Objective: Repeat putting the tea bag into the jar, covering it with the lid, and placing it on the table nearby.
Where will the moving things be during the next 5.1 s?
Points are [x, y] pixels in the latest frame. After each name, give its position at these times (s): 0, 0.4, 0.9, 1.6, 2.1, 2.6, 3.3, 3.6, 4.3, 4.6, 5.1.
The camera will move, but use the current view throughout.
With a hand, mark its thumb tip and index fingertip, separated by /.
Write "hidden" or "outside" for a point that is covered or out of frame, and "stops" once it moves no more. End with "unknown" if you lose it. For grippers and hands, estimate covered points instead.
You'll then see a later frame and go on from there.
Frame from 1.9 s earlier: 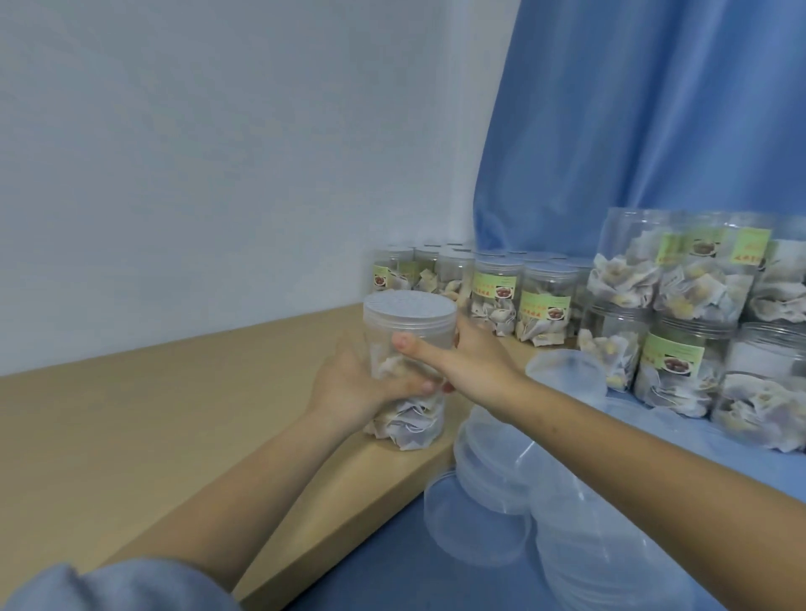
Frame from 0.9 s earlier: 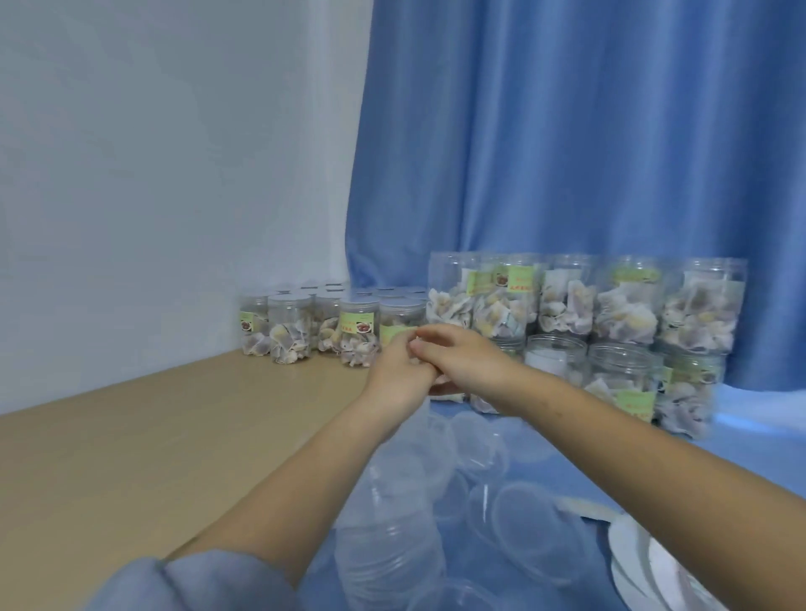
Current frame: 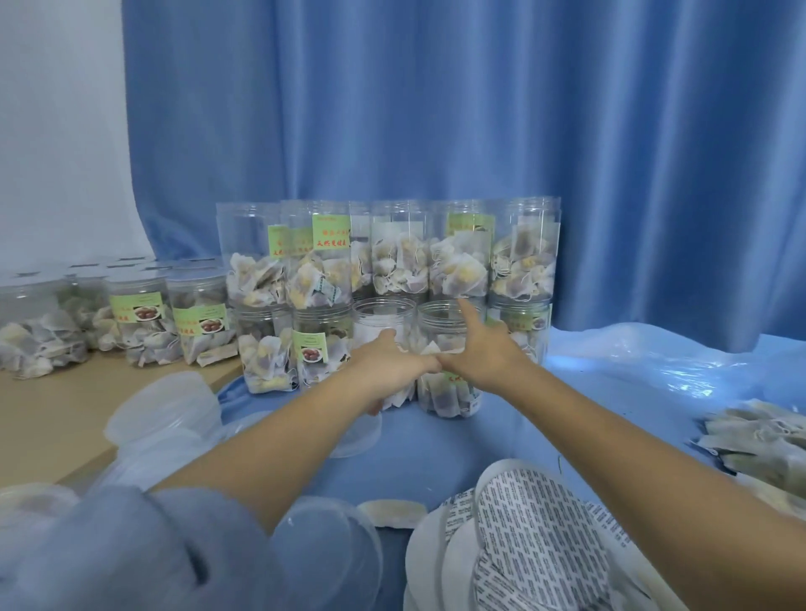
clear jar of tea bags with green label: [450, 363] [437, 393] [425, 422] [429, 488] stops
white tea bag: [392, 513] [392, 513] [392, 513] [392, 513] [405, 449] [419, 383] hidden hidden hidden hidden hidden
round printed seal liner: [539, 529] [539, 529] [539, 529] [539, 529] [539, 529] [539, 529] [539, 529] [542, 540] outside outside outside
left hand: [443, 361]/[395, 325] [432, 383]/[387, 324] [415, 419]/[368, 372] [479, 518]/[483, 489] [378, 504]/[381, 465] [365, 496]/[356, 464] [381, 504]/[375, 470] [383, 519]/[386, 485] [478, 490]/[440, 416] outside outside
right hand: [429, 354]/[460, 297] [433, 352]/[457, 345] [429, 407]/[470, 330] [553, 503]/[550, 506] [390, 503]/[388, 509] [418, 396]/[404, 357] [483, 491]/[495, 472] [514, 569]/[504, 481] [471, 438]/[436, 391] outside/[404, 492] outside

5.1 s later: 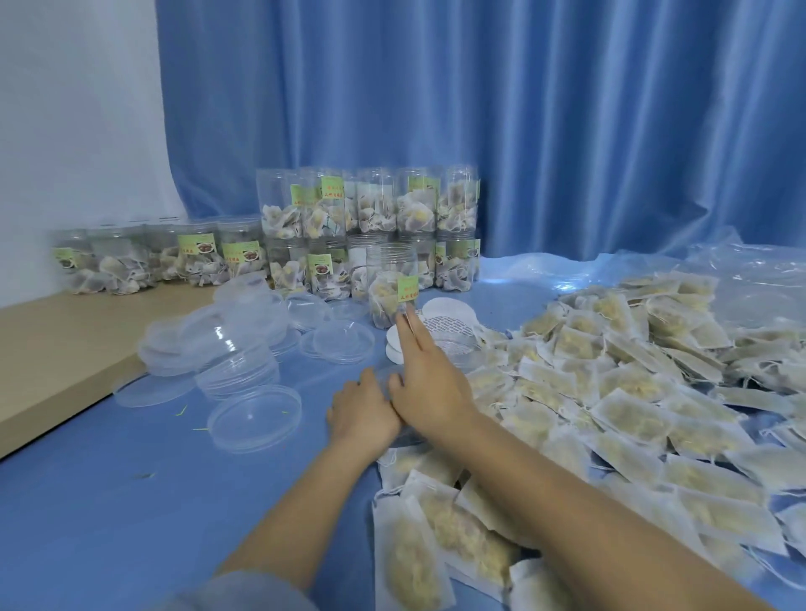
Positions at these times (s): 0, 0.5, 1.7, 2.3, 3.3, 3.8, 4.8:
clear jar of tea bags with green label: [393, 286] [393, 286] [393, 286] [393, 286] [393, 286] [393, 286] [378, 264]
round printed seal liner: [387, 278] [379, 271] [395, 240] [374, 252] [376, 229] [372, 246] [413, 245]
clear plastic lid: [384, 373] [366, 338] [371, 273] [375, 272] [393, 238] [387, 257] [421, 270]
left hand: [392, 389]/[370, 373] [383, 331]/[341, 323] [355, 262]/[368, 258] [360, 252]/[365, 251] [356, 258]/[367, 259] [345, 270]/[353, 272] [352, 261]/[360, 266]
right hand: [391, 368]/[395, 305] [389, 323]/[379, 277] [410, 257]/[404, 244] [390, 259]/[378, 266] [378, 252]/[377, 218] [368, 272]/[374, 235] [428, 294]/[408, 238]

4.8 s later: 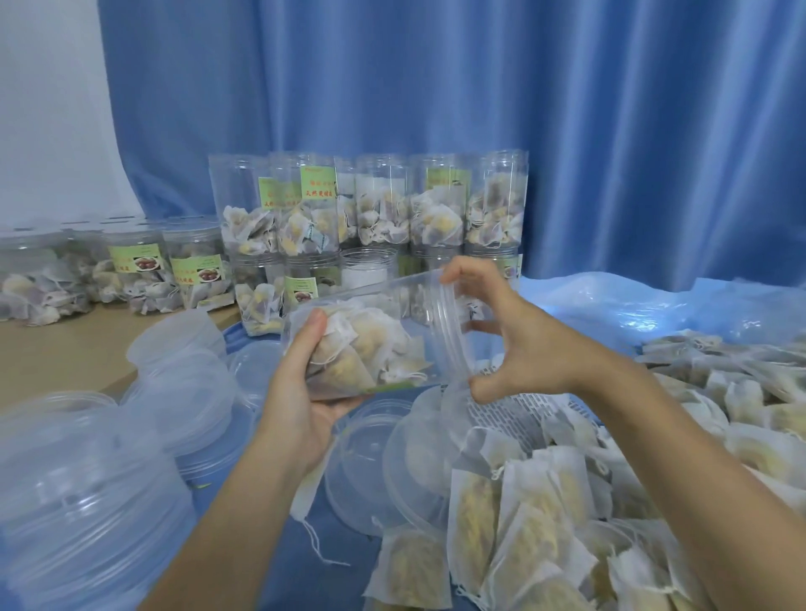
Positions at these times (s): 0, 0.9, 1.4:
clear jar of tea bags with green label: [371, 340] [372, 311] [322, 250]
round printed seal liner: [451, 334] [427, 273] [382, 214]
clear plastic lid: [451, 334] [424, 276] [379, 219]
left hand: [327, 321]/[346, 319] [297, 299]/[352, 311] [381, 349]/[321, 202]
right hand: [467, 390]/[431, 285] [413, 356]/[448, 229] [327, 307]/[372, 218]

